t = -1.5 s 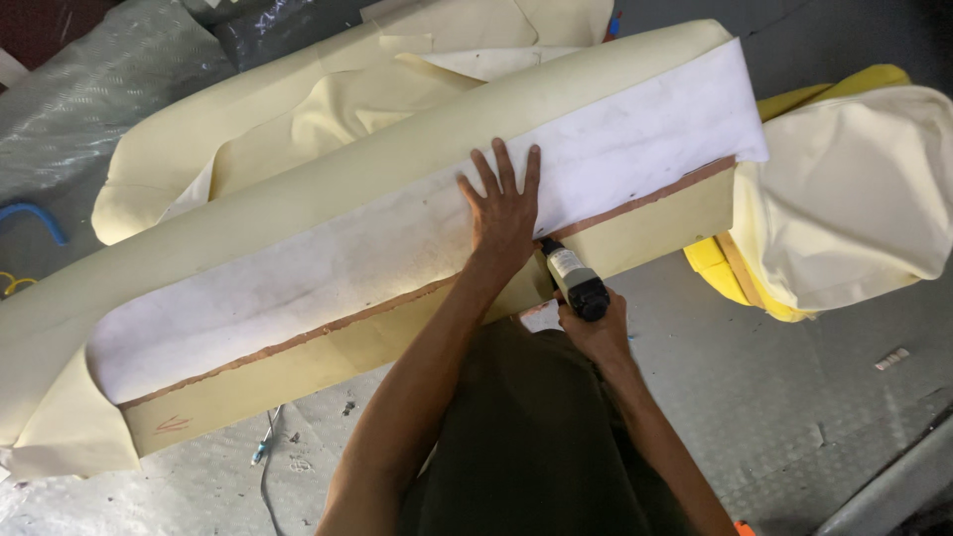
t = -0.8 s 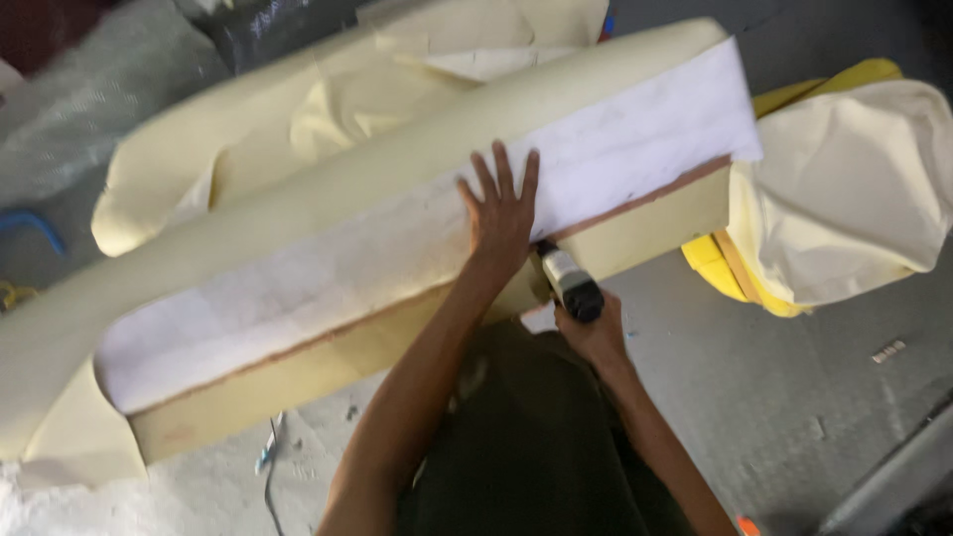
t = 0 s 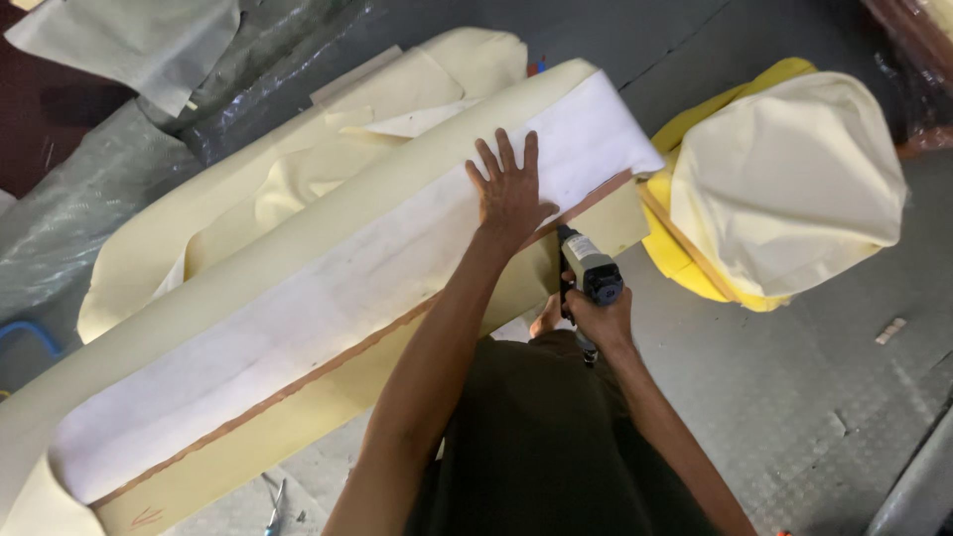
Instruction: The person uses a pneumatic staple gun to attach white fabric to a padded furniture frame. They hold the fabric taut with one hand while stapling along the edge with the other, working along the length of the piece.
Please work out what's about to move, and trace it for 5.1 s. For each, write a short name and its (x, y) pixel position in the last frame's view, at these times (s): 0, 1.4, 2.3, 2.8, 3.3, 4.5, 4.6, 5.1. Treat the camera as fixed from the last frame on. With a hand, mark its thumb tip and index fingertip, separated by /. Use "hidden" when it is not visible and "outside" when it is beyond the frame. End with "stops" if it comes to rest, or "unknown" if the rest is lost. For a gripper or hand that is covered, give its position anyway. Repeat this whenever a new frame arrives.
pneumatic staple gun: (590, 268) (610, 237) (740, 233) (745, 228) (614, 237) (604, 240) stops
white upholstery fabric: (372, 271) (383, 276) (418, 324) (409, 302) (388, 268) stops
left hand: (554, 210)/(527, 132) (603, 145)/(571, 124) (613, 259)/(624, 226) (591, 195)/(601, 163) (563, 202)/(548, 115) (550, 214)/(552, 215) stops
right hand: (573, 294)/(571, 277) (611, 257)/(612, 250) (703, 252)/(723, 216) (706, 243)/(719, 212) (609, 263)/(604, 248) (603, 265)/(599, 258) stops

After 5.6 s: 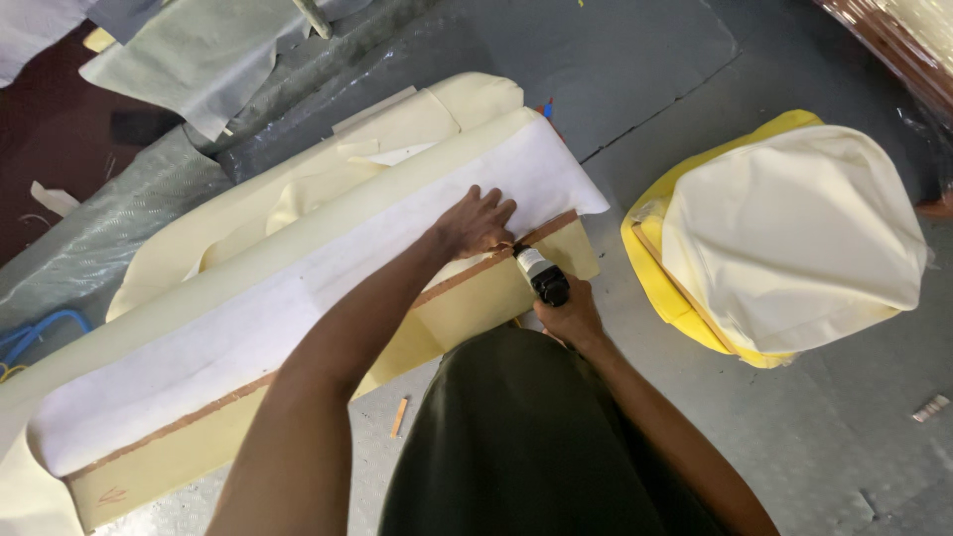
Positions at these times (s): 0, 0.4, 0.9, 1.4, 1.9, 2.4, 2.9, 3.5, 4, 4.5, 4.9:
pneumatic staple gun: (542, 275) (548, 272) (550, 272) (545, 274) (546, 272) (662, 281) (717, 310) (700, 284) (582, 269) (547, 281) (540, 278)
white upholstery fabric: (328, 287) (320, 280) (320, 282) (328, 285) (329, 285) (324, 297) (345, 359) (331, 364) (322, 299) (327, 293) (326, 292)
left hand: (502, 248)/(503, 248) (495, 253)/(502, 252) (500, 257)/(492, 253) (490, 267)/(500, 251) (499, 268)/(484, 244) (479, 232)/(449, 185) (528, 317)/(530, 291) (534, 306)/(535, 294) (500, 263)/(475, 189) (506, 255)/(482, 191) (501, 252)/(482, 188)
right hand: (541, 296)/(545, 290) (543, 298)/(539, 288) (543, 298)/(539, 289) (542, 296)/(538, 286) (543, 297)/(538, 288) (634, 291)/(648, 264) (684, 312)/(709, 287) (663, 292)/(686, 260) (570, 300)/(568, 283) (539, 307)/(542, 300) (535, 304)/(540, 298)

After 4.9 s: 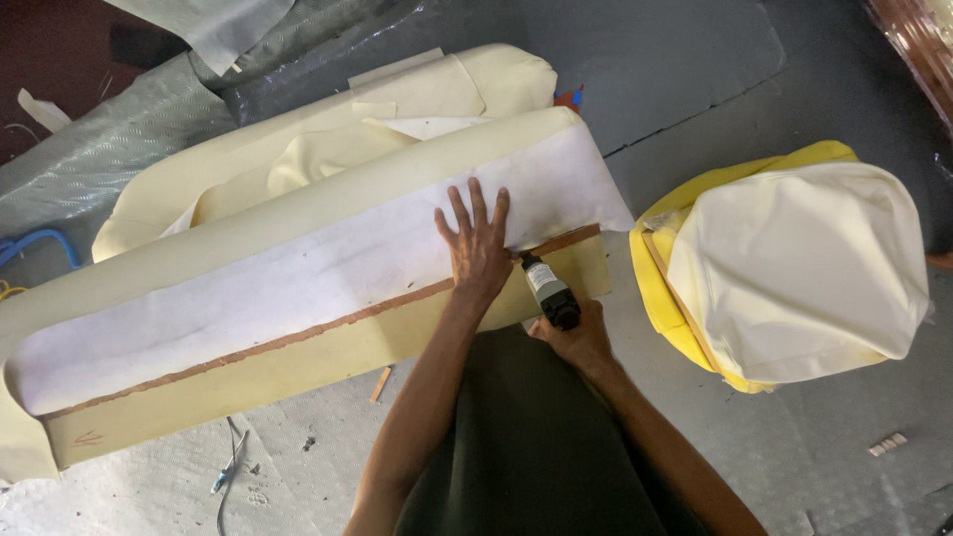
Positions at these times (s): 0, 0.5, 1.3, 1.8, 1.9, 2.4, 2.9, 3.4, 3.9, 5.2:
pneumatic staple gun: (549, 292) (547, 291) (545, 290) (553, 291) (554, 297) (541, 296) (541, 295) (540, 300) (536, 299) (513, 307)
left hand: (513, 256)/(505, 190) (512, 259)/(504, 192) (494, 249)/(503, 190) (491, 242)/(504, 190) (493, 243)/(504, 191) (493, 244)/(503, 190) (490, 243)/(505, 191) (486, 255)/(502, 194) (482, 252)/(503, 189) (457, 259)/(489, 196)
right hand: (540, 318)/(546, 311) (536, 315)/(540, 307) (539, 314)/(538, 303) (542, 319)/(541, 307) (543, 323)/(544, 310) (531, 321)/(531, 308) (531, 319)/(529, 309) (532, 326)/(532, 311) (525, 319)/(527, 312) (504, 324)/(510, 321)

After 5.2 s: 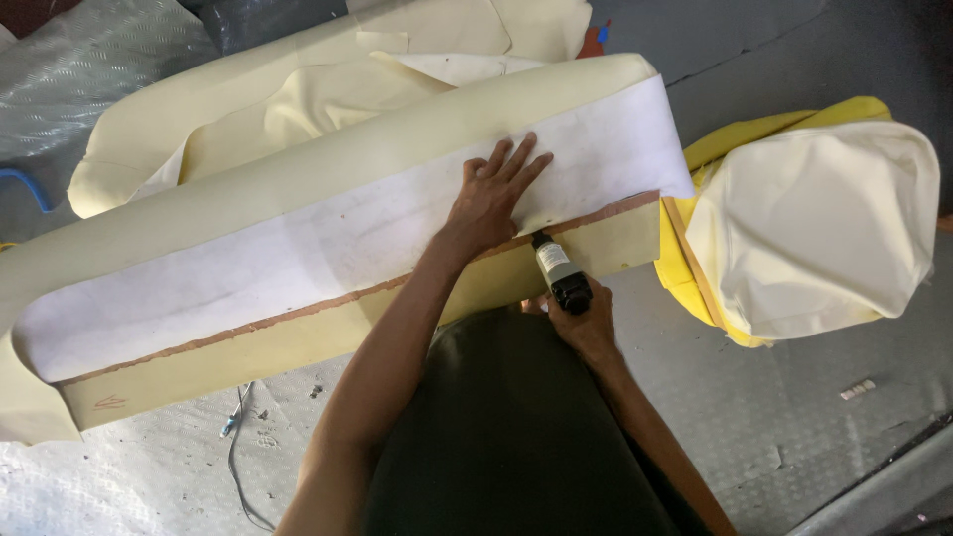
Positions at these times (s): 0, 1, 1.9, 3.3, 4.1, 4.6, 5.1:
pneumatic staple gun: (561, 274) (653, 294) (761, 335) (662, 271) (628, 249) stops
white upholstery fabric: (357, 244) (352, 237) (363, 326) (378, 241) (360, 235) stops
left hand: (502, 223)/(546, 156) (556, 182)/(530, 136) (596, 289)/(589, 269) (646, 110)/(649, 79) (589, 215)/(596, 113) (595, 201)/(595, 117) (600, 195)/(598, 114)
right hand: (552, 292)/(557, 288) (618, 315)/(624, 296) (711, 338)/(743, 305) (643, 297)/(637, 272) (615, 276)/(611, 262) (622, 276)/(616, 267) (620, 270)/(619, 265)

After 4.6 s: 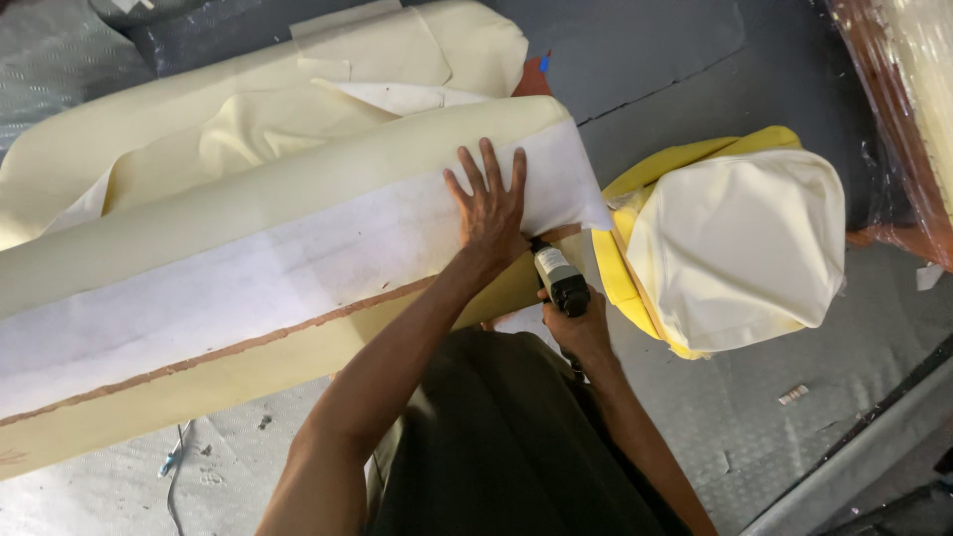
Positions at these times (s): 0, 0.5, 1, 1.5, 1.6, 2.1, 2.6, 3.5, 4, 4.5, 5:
pneumatic staple gun: (560, 278) (558, 277) (554, 291) (553, 283) (552, 283) (547, 290) (550, 284) (540, 294) stops
left hand: (522, 234)/(517, 155) (526, 227)/(518, 152) (515, 230)/(518, 152) (507, 228)/(518, 151) (507, 228)/(519, 151) (505, 221)/(517, 150) (506, 225)/(517, 151) (508, 220)/(517, 149) (509, 243)/(517, 154) (507, 240)/(515, 154) (505, 234)/(516, 151)
right hand: (549, 306)/(545, 297) (548, 299)/(547, 295) (542, 318)/(540, 306) (540, 309)/(537, 300) (540, 308)/(537, 302) (536, 316)/(533, 307) (535, 311)/(531, 301) (531, 320)/(531, 307) stops

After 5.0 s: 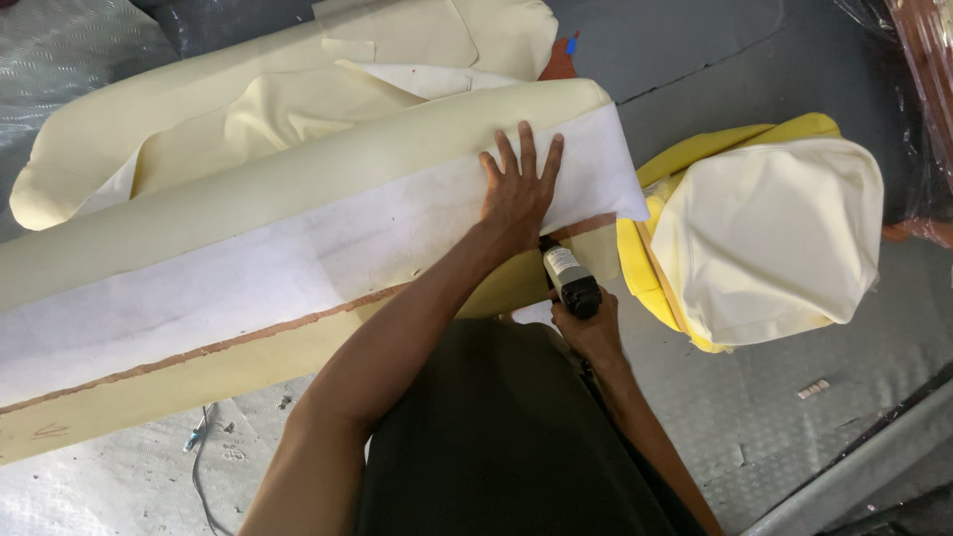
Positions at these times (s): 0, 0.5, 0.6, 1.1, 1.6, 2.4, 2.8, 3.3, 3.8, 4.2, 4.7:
pneumatic staple gun: (570, 278) (569, 279) (570, 283) (563, 283) (588, 279) (628, 267) (626, 265) (625, 264) (631, 264) (631, 258) (627, 271)
white upholstery fabric: (316, 261) (319, 259) (319, 260) (321, 259) (319, 260) (334, 254) (338, 248) (338, 249) (340, 247) (344, 244) (331, 255)
left hand: (536, 222)/(553, 137) (537, 213)/(554, 136) (537, 215)/(554, 136) (532, 212)/(554, 136) (557, 222)/(550, 135) (598, 227)/(581, 118) (598, 221)/(582, 118) (592, 215)/(583, 117) (598, 222)/(582, 119) (591, 221)/(581, 119) (610, 217)/(583, 117)
right hand: (558, 304)/(556, 295) (555, 303)/(559, 293) (557, 307)/(556, 293) (553, 309)/(552, 297) (569, 305)/(567, 293) (609, 294)/(605, 279) (611, 291)/(608, 277) (608, 290)/(606, 276) (614, 291)/(608, 278) (614, 281)/(610, 276) (610, 299)/(605, 284)

